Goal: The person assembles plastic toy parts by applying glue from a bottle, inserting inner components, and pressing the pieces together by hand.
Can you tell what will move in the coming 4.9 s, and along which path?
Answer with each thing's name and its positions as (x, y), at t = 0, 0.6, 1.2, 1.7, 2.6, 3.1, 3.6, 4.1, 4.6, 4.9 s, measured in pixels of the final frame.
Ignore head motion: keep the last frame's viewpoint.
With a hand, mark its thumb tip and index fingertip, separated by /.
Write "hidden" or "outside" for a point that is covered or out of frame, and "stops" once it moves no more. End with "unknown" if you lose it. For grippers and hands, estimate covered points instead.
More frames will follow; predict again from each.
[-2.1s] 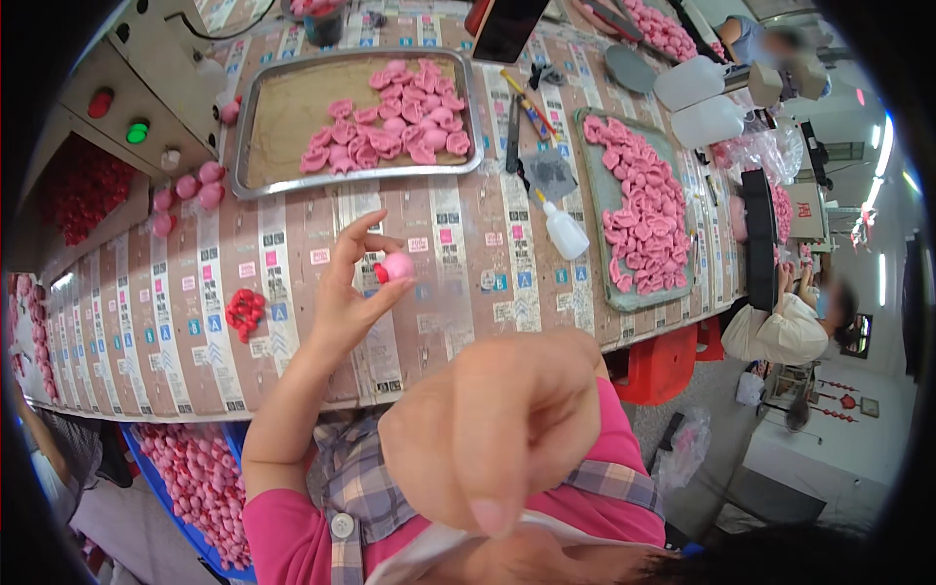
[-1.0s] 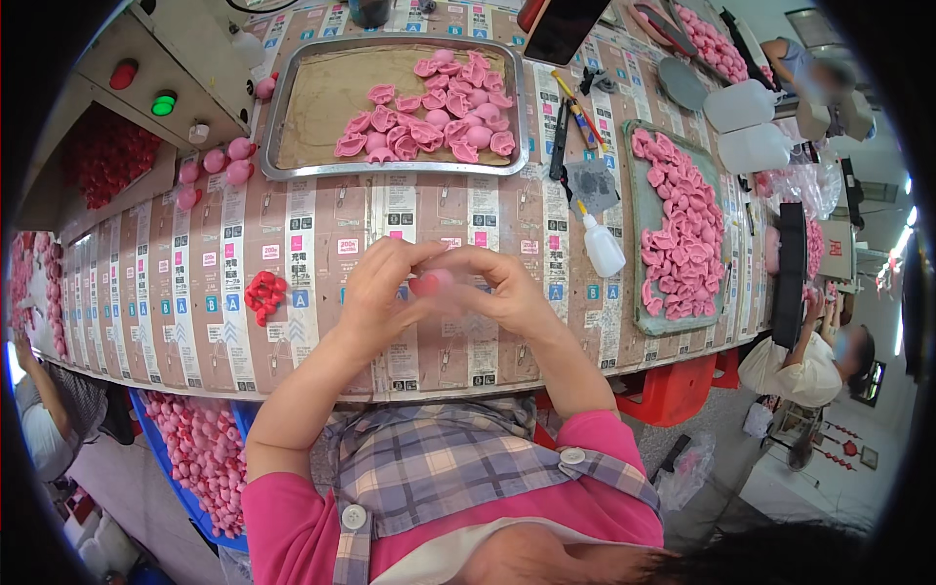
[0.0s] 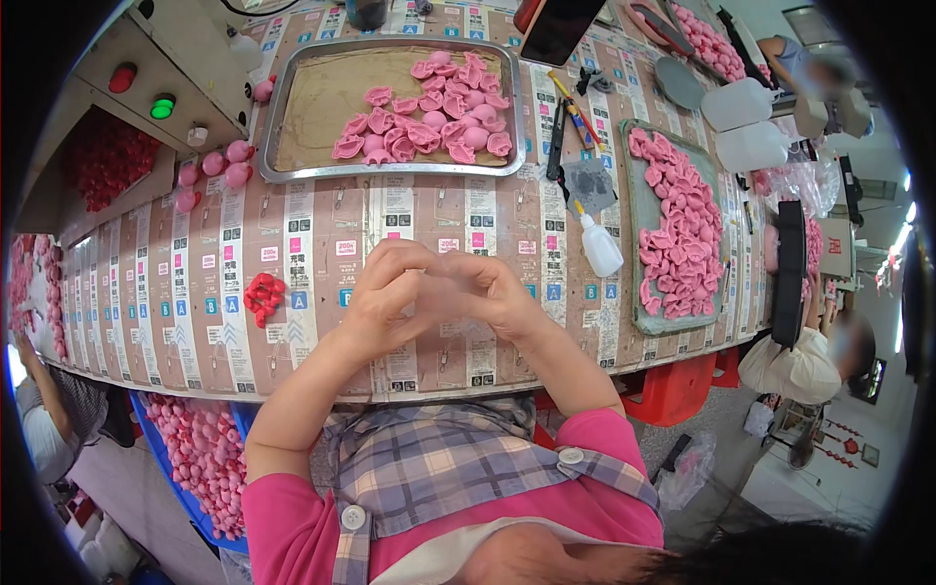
pink round toy with red feet: (442, 287) (442, 287) (449, 277) (454, 278) (457, 284) (456, 284) (458, 284) (455, 285) (450, 277) (348, 199)
left hand: (449, 311)/(441, 285) (447, 309)/(442, 288) (446, 304)/(434, 254) (437, 300)/(447, 272) (441, 300)/(449, 279) (440, 300)/(449, 280) (441, 301)/(450, 282) (439, 300)/(448, 281) (441, 292)/(442, 258) (355, 221)/(337, 190)
right hand: (442, 303)/(428, 277) (442, 303)/(430, 284) (458, 292)/(440, 252) (454, 298)/(445, 262) (446, 303)/(442, 278) (444, 304)/(439, 277) (445, 305)/(440, 278) (445, 303)/(440, 277) (456, 291)/(438, 254) (471, 258)/(447, 227)

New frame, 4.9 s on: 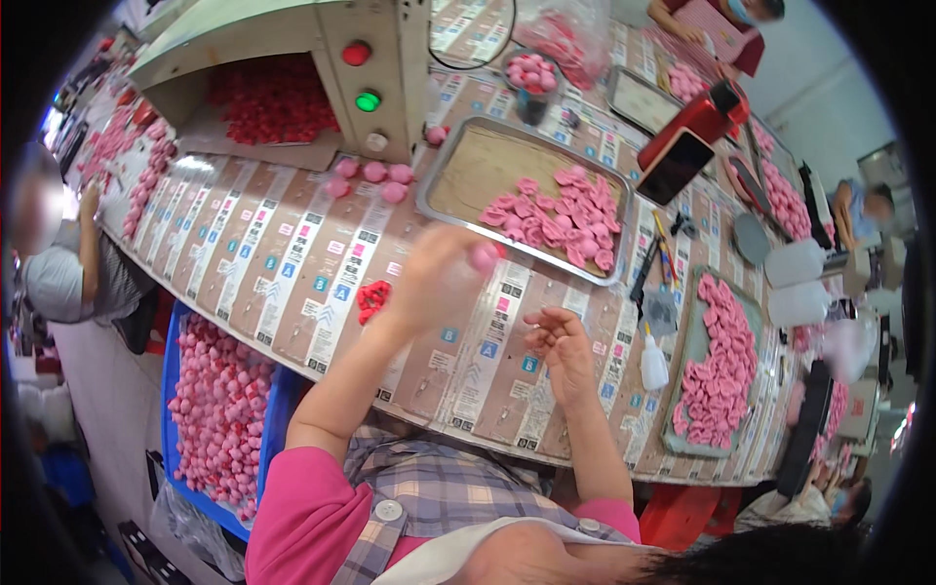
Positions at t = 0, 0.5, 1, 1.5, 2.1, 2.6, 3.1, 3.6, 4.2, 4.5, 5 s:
pink round toy with red feet: (484, 256) (363, 196) stops
pink plastic half shell: (493, 215) (493, 215) (493, 215) (493, 215) (493, 215) (485, 213) (515, 265) (525, 314) (533, 323) (534, 324) (541, 321)
small red plastic insert: hidden hidden hidden hidden hidden (428, 301) (565, 316) (546, 327) (546, 328) (544, 326) (539, 333)
left hand: (482, 274)/(481, 245) (361, 203)/(365, 183) (397, 450)/(386, 464) (457, 556)/(472, 574) (311, 378)/(303, 361) (472, 208)/(471, 191) (514, 266)/(518, 254) (521, 324)/(528, 307) (525, 330)/(531, 316) (528, 335)/(530, 324) (533, 347)/(550, 300)
right hand: (560, 337)/(544, 308) (561, 324)/(543, 306) (559, 321)/(542, 304) (549, 335)/(533, 319) (489, 346)/(481, 333) (435, 311)/(433, 300) (563, 319)/(561, 303) (541, 336)/(546, 308) (544, 337)/(544, 312) (541, 335)/(544, 316) (552, 331)/(552, 319)

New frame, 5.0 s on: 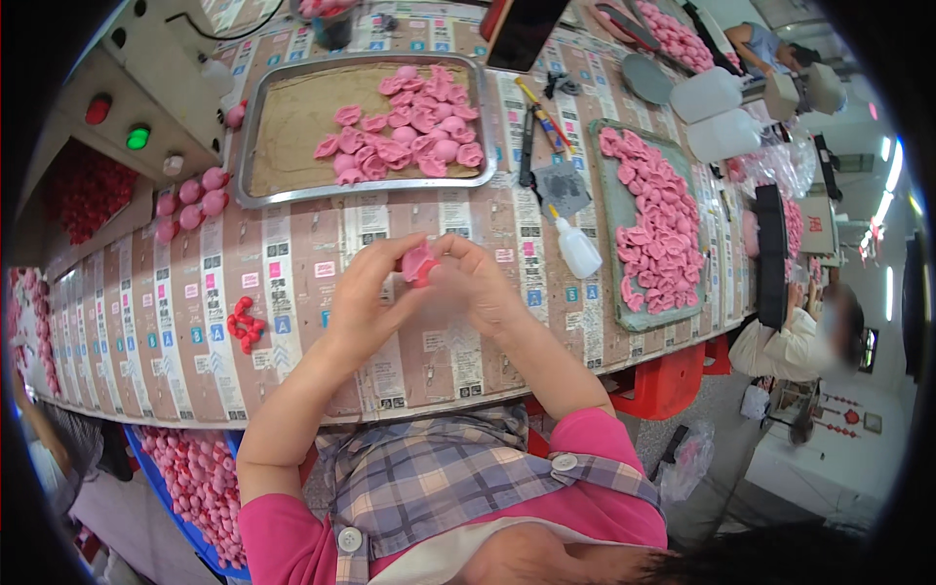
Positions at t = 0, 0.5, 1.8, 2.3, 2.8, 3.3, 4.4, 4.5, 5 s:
pink plastic half shell: (417, 262) (398, 249) (431, 273) (429, 273) (428, 273) (428, 271) (416, 263) (414, 262) (406, 255)
small red plastic insert: (424, 273) (405, 266) (432, 292) (431, 292) (430, 291) (429, 290) (416, 282) (414, 281) (412, 273)
white glue bottle: (578, 250) (572, 248) (503, 307) (506, 306) (515, 299) (515, 292) (512, 294) (511, 299) (599, 238)
left hand: (424, 291)/(418, 232) (408, 279)/(408, 221) (430, 309)/(432, 256) unknown
right hand: (437, 264)/(433, 249) (564, 255)/(585, 244) (463, 336)/(511, 281) (460, 334)/(510, 280) (477, 323)/(515, 282) (471, 315)/(519, 274) (475, 312)/(524, 272) (471, 319)/(519, 276) (594, 242)/(611, 231)

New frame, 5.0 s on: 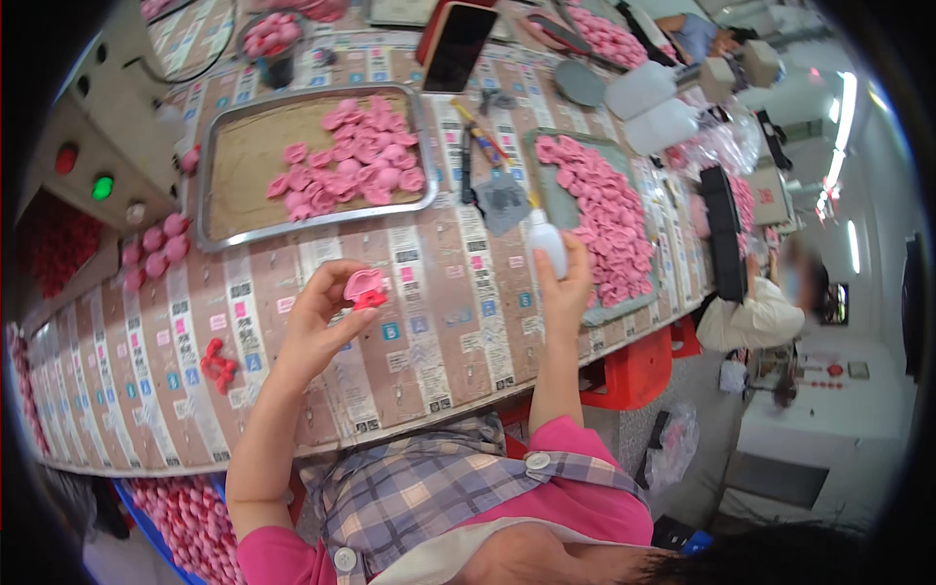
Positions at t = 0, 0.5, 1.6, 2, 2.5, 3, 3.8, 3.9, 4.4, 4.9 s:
pink plastic half shell: (363, 284) (355, 283) (352, 271) (373, 287) (379, 302) (378, 297) (385, 317) (386, 318) (385, 326) (385, 329)
white glue bottle: (546, 244) (525, 256) stops
pink plastic half shell: hidden hidden (379, 274) (398, 278) (383, 295) (386, 297) (390, 315) (391, 316) (390, 322) (390, 325)
left hand: (375, 314)/(366, 271) (366, 309)/(358, 269) (360, 297)/(350, 251) (375, 316)/(374, 270) (383, 330)/(378, 284) (381, 319)/(379, 281) (384, 337)/(379, 279) (386, 338)/(382, 279) (384, 338)/(388, 284) (375, 331)/(386, 285)
right hand: (541, 249)/(556, 237) (560, 215)/(565, 198) (393, 288)/(388, 263) (405, 294)/(401, 259) (396, 314)/(388, 278) (395, 313)/(388, 267) (388, 345)/(372, 300) (388, 349)/(372, 305) stops

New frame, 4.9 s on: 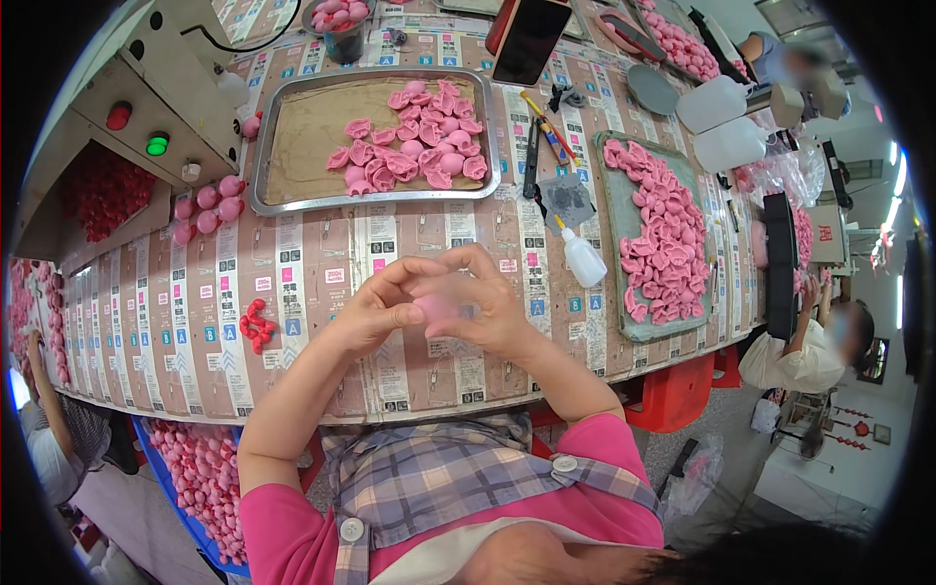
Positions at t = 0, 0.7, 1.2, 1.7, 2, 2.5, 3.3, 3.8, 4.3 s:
pink plastic half shell: (430, 312) (425, 316) (424, 319) (425, 320) (426, 310) (434, 293) stops
small red plastic insert: hidden hidden hidden hidden (408, 302) (449, 280) (455, 288) (456, 290) hidden
pink plastic half shell: (436, 309) (431, 313) (430, 316) (431, 317) (431, 307) (434, 288) stops
left hand: (420, 312)/(438, 268) (417, 321)/(435, 274) (418, 326)/(429, 284) (418, 327)/(429, 285) (430, 321)/(430, 274) (434, 318)/(432, 265) (428, 314)/(434, 281) (433, 316)/(434, 284) (429, 307)/(428, 267)
right hand: (426, 338)/(419, 289) (428, 343)/(416, 297) (430, 346)/(416, 298) (431, 346)/(416, 300) (431, 329)/(421, 293) (440, 312)/(442, 272) (445, 310)/(442, 273) (448, 312)/(442, 278) (450, 296)/(427, 268)

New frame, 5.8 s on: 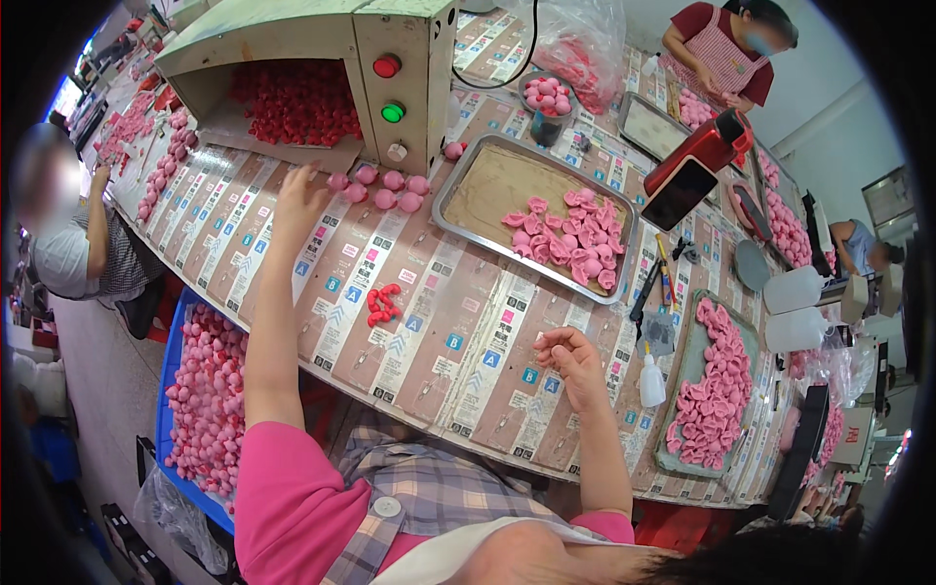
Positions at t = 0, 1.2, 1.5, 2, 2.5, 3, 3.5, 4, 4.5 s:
small red plastic insert: hidden (424, 284) (541, 367) (558, 338) (547, 333) (550, 336) (549, 337) (544, 342) (551, 346)
pink plastic half shell: (513, 218) (513, 218) (513, 218) (510, 213) (530, 333) (533, 336) (537, 341) (534, 338) (538, 345)
left hand: (325, 191)/(321, 167) (425, 294)/(424, 285) (531, 367)/(551, 352) (515, 220)/(516, 203) (525, 349)/(540, 329) (529, 348)/(541, 328) (529, 352)/(537, 335) (532, 330)/(541, 320) (532, 357)/(540, 334)
right hand: (554, 347)/(548, 334) (538, 352)/(533, 343) (550, 347)/(530, 338) (560, 340)/(561, 331) (548, 345)/(553, 324) (551, 346)/(555, 326) (546, 348)/(549, 330) (538, 359)/(549, 332) (544, 361)/(545, 337)

